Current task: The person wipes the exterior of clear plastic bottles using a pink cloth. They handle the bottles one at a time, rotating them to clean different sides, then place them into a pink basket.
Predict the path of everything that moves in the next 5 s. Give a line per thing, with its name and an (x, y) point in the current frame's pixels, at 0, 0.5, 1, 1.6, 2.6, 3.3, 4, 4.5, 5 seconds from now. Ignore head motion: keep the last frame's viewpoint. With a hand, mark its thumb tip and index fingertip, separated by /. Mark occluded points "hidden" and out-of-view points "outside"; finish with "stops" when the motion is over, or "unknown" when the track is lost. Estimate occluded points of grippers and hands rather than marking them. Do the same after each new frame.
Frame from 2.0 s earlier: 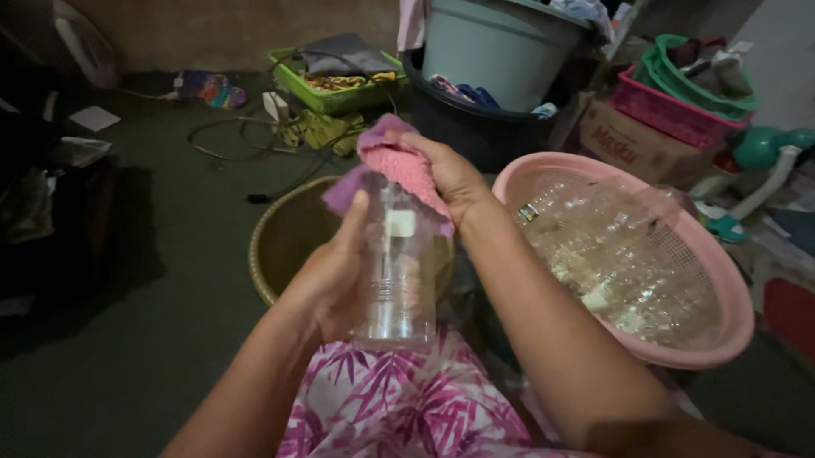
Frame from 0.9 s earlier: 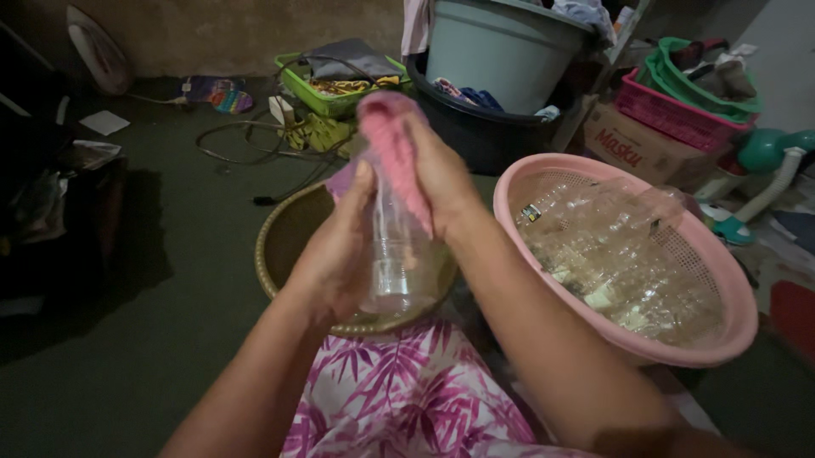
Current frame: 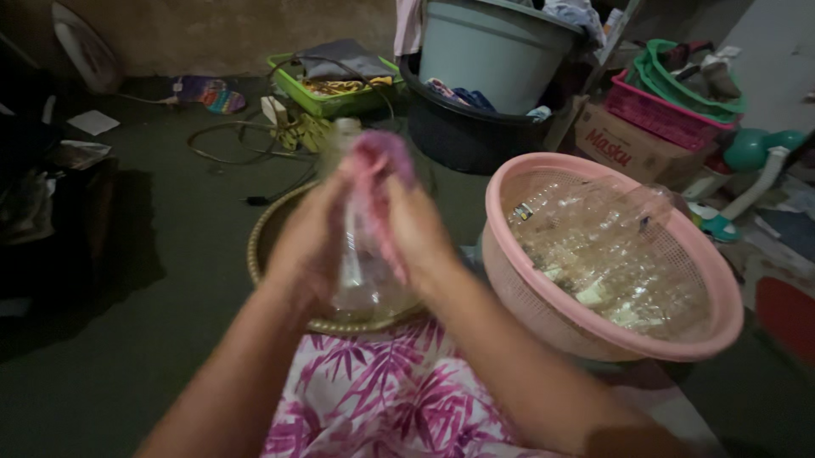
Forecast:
pink and purple cloth: (379, 191) (345, 229) (350, 221) (387, 177) (394, 175) (392, 170) (351, 259) (366, 262) (344, 228)
clear plastic bottle: (354, 229) (309, 210) (313, 212) (392, 246) (386, 280) (374, 252) (293, 205) (291, 212) (331, 228)
left hand: (345, 161)/(366, 173) (288, 153)/(331, 178) (292, 167)/(330, 179) (364, 184)/(378, 186) (386, 266)/(403, 266) (383, 216)/(364, 220) (244, 143)/(299, 174) (236, 171)/(302, 189) (308, 186)/(326, 201)
right hand: (390, 169)/(365, 187) (343, 234)/(348, 186) (365, 229)/(359, 186) (392, 139)/(364, 143) (402, 144)/(386, 147) (422, 139)/(387, 143) (347, 248)/(346, 209) (359, 249)/(368, 220) (333, 192)/(356, 158)

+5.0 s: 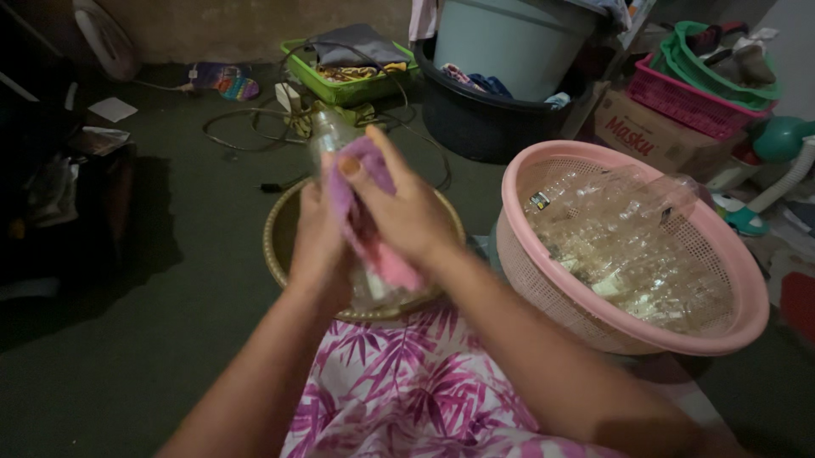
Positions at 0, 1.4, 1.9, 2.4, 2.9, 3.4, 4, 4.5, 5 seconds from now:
pink and purple cloth: (363, 210) (381, 299) (439, 260) (451, 244) (605, 225) (624, 250) (596, 224) (458, 247) (471, 223)
clear plastic bottle: (350, 210) (347, 255) (365, 272) (407, 262) (407, 262) (407, 262) (407, 262) hidden hidden
clear plastic bottle: hidden hidden hidden hidden hidden (665, 275) (695, 193) (418, 208) (380, 252)
left hand: (328, 166)/(344, 183) (362, 226)/(364, 250) (382, 255)/(332, 253) (408, 189)/(409, 206) (603, 202)/(602, 209) (627, 230)/(617, 217) (589, 176)/(601, 183) (390, 158)/(427, 183) (380, 196)/(396, 226)
right hand: (353, 173)/(376, 139) (375, 297)/(382, 270) (434, 230)/(443, 214) (469, 187)/(456, 194) (663, 182)/(647, 185) (649, 291)/(674, 261) (681, 190)/(732, 168) (477, 208)/(468, 206) (473, 208)/(478, 190)

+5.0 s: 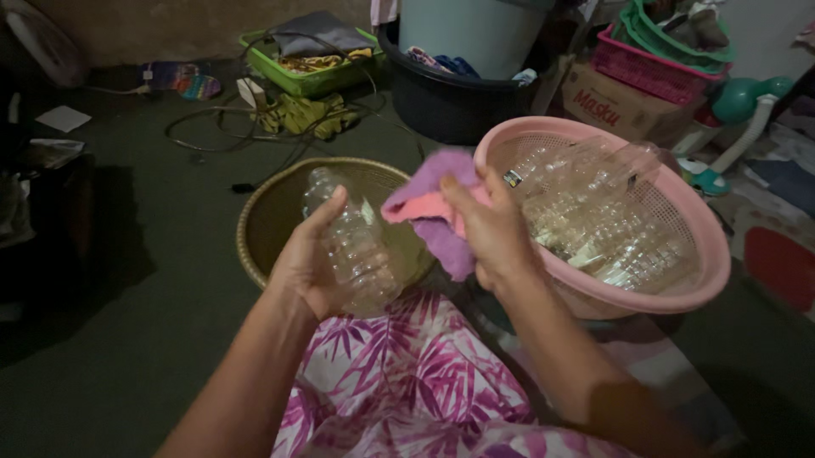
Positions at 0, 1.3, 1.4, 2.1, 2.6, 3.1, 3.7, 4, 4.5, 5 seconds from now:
pink and purple cloth: (439, 206) (367, 171) (368, 184) (359, 164) (388, 167) (381, 162) (384, 165) (360, 194) (346, 172) (294, 237)
clear plastic bottle: (350, 242) (350, 212) (349, 218) (377, 251) (384, 252) (382, 255) (365, 261) (325, 227) (356, 245) (297, 259)
left hand: (343, 185)/(366, 214) (312, 168)/(352, 185) (312, 168)/(360, 187) (392, 195)/(364, 218) (420, 253)/(373, 240) (378, 227)/(412, 237) (409, 236)/(353, 194) (291, 156)/(340, 176) (308, 168)/(360, 193) (286, 171)/(338, 188)
right hand: (439, 191)/(444, 172) (361, 164)/(354, 142) (362, 182)/(357, 162) (354, 150)/(348, 142) (368, 168)/(375, 147) (373, 162)/(370, 147) (379, 142)/(377, 147) (354, 204)/(350, 188) (338, 170)/(328, 167) (302, 298)/(303, 272)

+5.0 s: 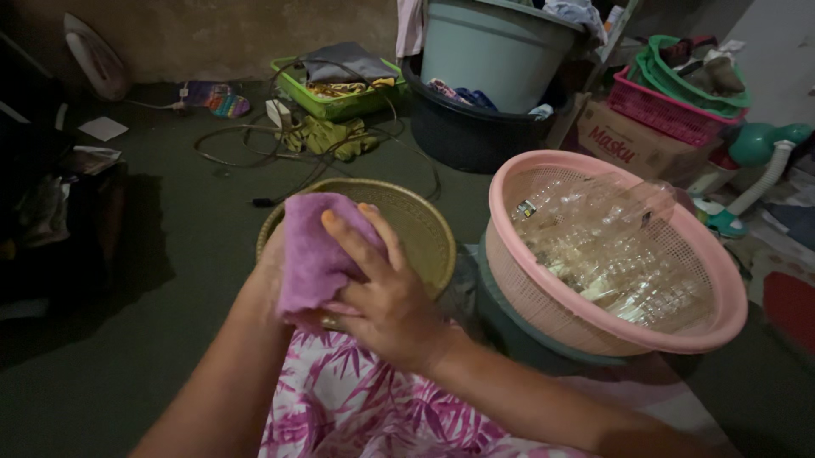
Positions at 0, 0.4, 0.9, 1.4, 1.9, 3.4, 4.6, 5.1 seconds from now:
pink and purple cloth: (321, 252) (343, 244) (342, 247) (369, 184) (387, 193) (354, 214) (382, 259) (384, 257)
clear plastic bottle: (318, 274) (317, 266) (329, 283) (368, 272) (377, 281) (350, 282) (354, 289) (379, 294)
left hand: (314, 191)/(361, 208) (302, 197)/(343, 207) (305, 200)/(361, 217) (408, 222)/(350, 204) (421, 263)/(397, 243) (312, 190)/(359, 209) (342, 255)/(369, 266) (364, 229)/(366, 231)
right hand: (325, 310)/(327, 286) (338, 290)/(341, 267) (342, 263)/(343, 234) (358, 179)/(352, 179) (367, 197)/(364, 189) (329, 247)/(341, 222) (391, 247)/(390, 252) (404, 227)/(391, 236)

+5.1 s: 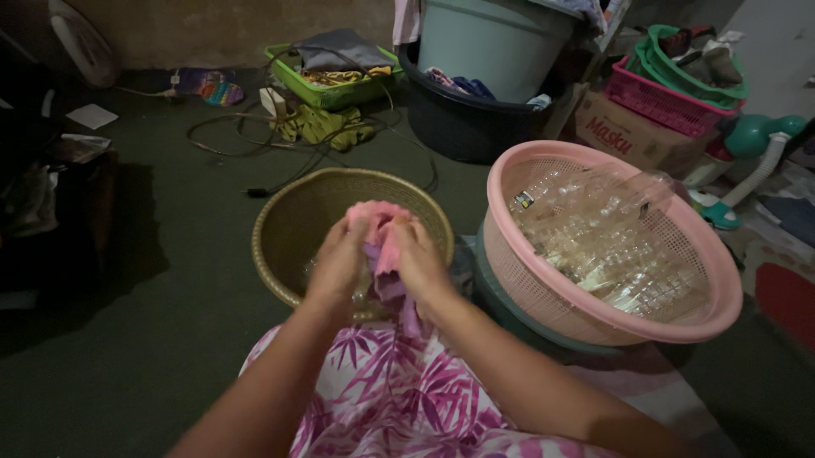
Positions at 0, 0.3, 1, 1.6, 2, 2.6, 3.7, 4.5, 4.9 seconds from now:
pink and purple cloth: (382, 248) (423, 227) (498, 195) (552, 201) (544, 199) (490, 217) (424, 203) (377, 215) (356, 261)
clear plastic bottle: (627, 206) (627, 206) (627, 206) (627, 195) (642, 170) (571, 136) (325, 257) (353, 250) (338, 249)
left hand: (362, 219)/(364, 221) (415, 206)/(411, 190) (477, 177)/(492, 173) (533, 173)/(536, 168) (523, 154)/(529, 152) (453, 145)/(482, 168) (300, 218)/(335, 212) (325, 200)/(307, 193) (340, 208)/(312, 193)
right hand: (403, 217)/(389, 227) (436, 176)/(405, 188) (536, 168)/(523, 175) (588, 218)/(594, 200) (676, 181)/(680, 175) (593, 188)/(587, 184) (437, 176)/(422, 170) (375, 209)/(380, 199) (341, 218)/(335, 185)

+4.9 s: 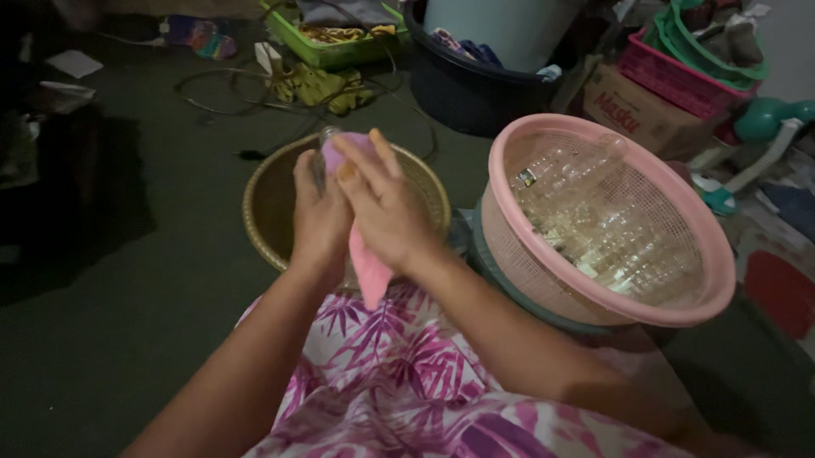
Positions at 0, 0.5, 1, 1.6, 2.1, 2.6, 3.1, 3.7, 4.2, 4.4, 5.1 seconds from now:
pink and purple cloth: (360, 223) (368, 246) (370, 173) (391, 145) (393, 131) (384, 144) (338, 213) (342, 218) (324, 192) (308, 204) (331, 194)
clear plastic bottle: (341, 210) (331, 197) (371, 228) (385, 234) (385, 233) (373, 229) (363, 259) (337, 243) (318, 221) (308, 235) (308, 186)
left hand: (345, 167)/(315, 151) (320, 150)/(291, 137) (346, 153)/(333, 140) (424, 225)/(363, 191) (379, 194)/(417, 208) (394, 196)/(354, 174) (336, 177)/(362, 184) (333, 172)/(370, 183) (287, 162)/(347, 181) (294, 155)/(354, 179) (286, 145)/(344, 159)
right hand: (345, 178)/(339, 142) (375, 189)/(375, 173) (352, 133)/(375, 103) (389, 133)/(381, 132) (396, 124)/(373, 119) (399, 104)/(383, 114) (334, 184)/(328, 151) (328, 206)/(323, 168) (319, 229)/(310, 175) (322, 278)/(286, 218) (335, 227)/(322, 167)

